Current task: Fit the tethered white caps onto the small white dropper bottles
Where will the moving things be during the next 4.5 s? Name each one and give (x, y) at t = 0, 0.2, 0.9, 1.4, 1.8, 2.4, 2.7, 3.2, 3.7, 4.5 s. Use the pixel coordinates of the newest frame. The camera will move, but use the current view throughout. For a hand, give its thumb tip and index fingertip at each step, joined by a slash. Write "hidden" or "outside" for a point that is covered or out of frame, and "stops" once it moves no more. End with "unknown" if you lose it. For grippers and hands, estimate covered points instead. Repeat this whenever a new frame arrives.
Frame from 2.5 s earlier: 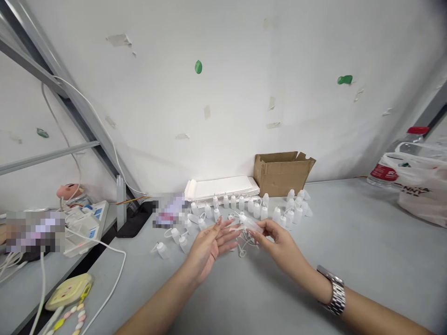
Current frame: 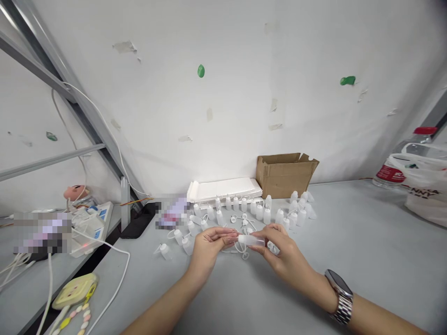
small white dropper bottle with tethered cap: (250, 240) (249, 241) (247, 238) (292, 219) (316, 231) (310, 231) stops
small white dropper bottle: (310, 211) (310, 211) (310, 211) (314, 211) (317, 212) (319, 212) (318, 213) (262, 208) (246, 236) (247, 235)
thin white tether strap with ring: hidden hidden hidden hidden hidden hidden hidden (231, 248) (231, 252) (234, 257)
left hand: (236, 235)/(233, 231) (235, 234)/(233, 230) (232, 229)/(233, 231) (231, 230)/(234, 228) (237, 242)/(240, 237) (244, 259)/(248, 249) (236, 252)/(242, 254) (236, 237)/(234, 240) (235, 234)/(234, 227) (220, 220)/(235, 225)
right hand: (254, 245)/(250, 238) (252, 244)/(250, 238) (253, 243)/(251, 236) (291, 224)/(292, 223) (306, 233)/(322, 245) (314, 209)/(316, 209) (319, 212)/(324, 216) (266, 215)/(263, 209) (250, 242)/(248, 237) (249, 242)/(248, 236)

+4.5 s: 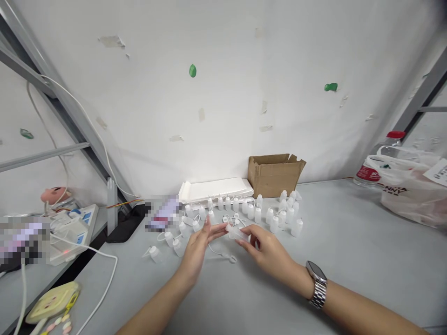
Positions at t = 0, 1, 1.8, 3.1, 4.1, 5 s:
small white dropper bottle: (237, 234) (238, 238) (233, 243) (231, 242) (233, 242) (232, 238)
left hand: (212, 220)/(227, 225) (225, 229)/(227, 229) (228, 231)/(236, 231) (226, 229)/(231, 230) (228, 232)/(237, 233) (229, 231)/(239, 242)
right hand: (240, 240)/(240, 235) (243, 242)/(239, 238) (233, 248)/(237, 251) (234, 248)/(231, 254) (232, 244)/(237, 256) (237, 241)/(234, 255)

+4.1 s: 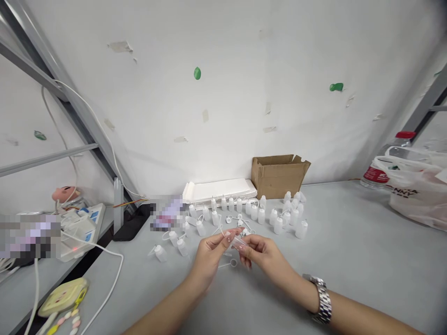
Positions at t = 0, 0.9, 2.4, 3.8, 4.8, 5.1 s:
thin white tether strap with ring: (221, 227) (231, 223) hidden (219, 232) stops
left hand: (232, 233)/(241, 234) (233, 232)/(243, 243) (233, 232)/(243, 237) (234, 236)/(240, 231) stops
right hand: (236, 244)/(241, 256) (241, 241)/(238, 256) (236, 245)/(236, 259) (236, 251)/(232, 252) (235, 249)/(237, 262) (236, 248)/(235, 252)

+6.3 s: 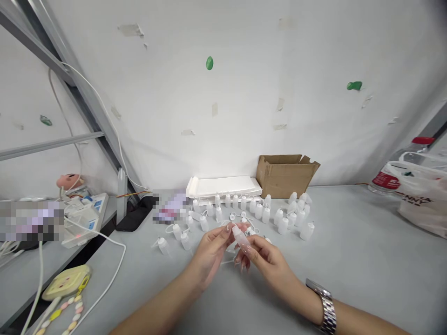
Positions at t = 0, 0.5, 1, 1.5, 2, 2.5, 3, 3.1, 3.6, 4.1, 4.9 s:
small white dropper bottle: (241, 238) (243, 244) (242, 240) (244, 245) (241, 244) (242, 242) (245, 237) (247, 236) (269, 211) (279, 204) (263, 218)
thin white tether strap with ring: (226, 229) (227, 227) (227, 229) (227, 232) (229, 227) (230, 223) (232, 218) (236, 216) (261, 191) (271, 178) (250, 229)
small white cap: hidden hidden hidden hidden hidden hidden hidden hidden (260, 239) (262, 239) (248, 221)
left hand: (233, 226)/(243, 227) (239, 232)/(246, 232) (242, 241)/(245, 230) (240, 234)/(243, 238) (239, 235)/(244, 229) (235, 229)/(244, 231) (230, 222)/(246, 226) (223, 216)/(242, 219) (228, 231)/(231, 216) (247, 245)/(260, 236) (241, 217)/(240, 220)
right hand: (243, 245)/(239, 253) (243, 250)/(244, 261) (242, 247)/(244, 256) (243, 250)/(245, 251) (239, 250)/(244, 255) (242, 247)/(243, 258) (250, 240)/(246, 255) (252, 237)/(246, 254) (273, 211)/(262, 221) (282, 205)/(270, 212) (263, 224)/(263, 229)

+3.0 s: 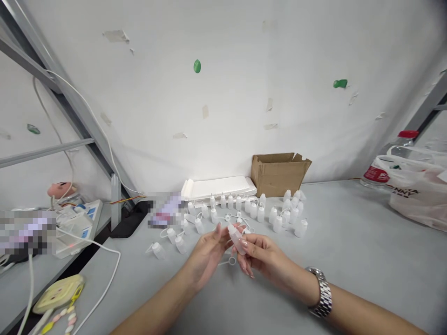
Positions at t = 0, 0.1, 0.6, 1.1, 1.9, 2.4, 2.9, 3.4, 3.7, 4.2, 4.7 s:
small white dropper bottle: (237, 238) (239, 236) (260, 210) (270, 203) (255, 218) (243, 238) (247, 239) (242, 235) (244, 239) (240, 234) (242, 235)
thin white tether strap with ring: (224, 220) (228, 218) (252, 191) (261, 178) (243, 229) (223, 223) (226, 230) (232, 222) (230, 221) (228, 220) (226, 223)
small white cap: hidden hidden (252, 239) (253, 239) (239, 222) (235, 229) (239, 232) (234, 228) stops
left hand: (222, 223)/(239, 226) (215, 218)/(235, 220) (222, 232)/(225, 217) (242, 246)/(255, 236) (234, 218)/(234, 221) (230, 222)/(229, 224) (236, 227)/(236, 225) (234, 226)/(234, 222) (236, 227)/(236, 224) (230, 222)/(229, 220) (232, 223)/(231, 221)
right hand: (242, 240)/(238, 256) (243, 238)/(238, 255) (264, 211)/(254, 221) (272, 204)/(261, 212) (255, 224)/(255, 229) (244, 246)/(250, 249) (248, 246)/(250, 249) (246, 231)/(247, 243) (246, 227)/(243, 252) (242, 236)/(243, 243) (247, 228)/(244, 251)

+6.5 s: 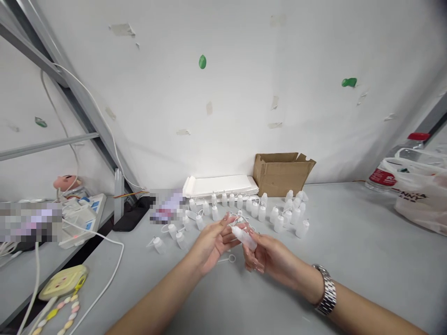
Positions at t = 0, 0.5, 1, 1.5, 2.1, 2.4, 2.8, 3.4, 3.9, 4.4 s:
small white cap: (235, 230) (230, 240) (237, 224) (237, 225) (236, 225) (236, 225) (237, 227) (237, 229) (236, 226) (237, 232)
right hand: (249, 228)/(252, 255) (244, 231)/(249, 264) (252, 224)/(246, 244) (250, 224)/(247, 245) (249, 224)/(248, 245) (250, 224)/(247, 245) (250, 225)/(247, 245) (249, 227)/(247, 248) (248, 226)/(242, 245) (243, 238)/(240, 251)

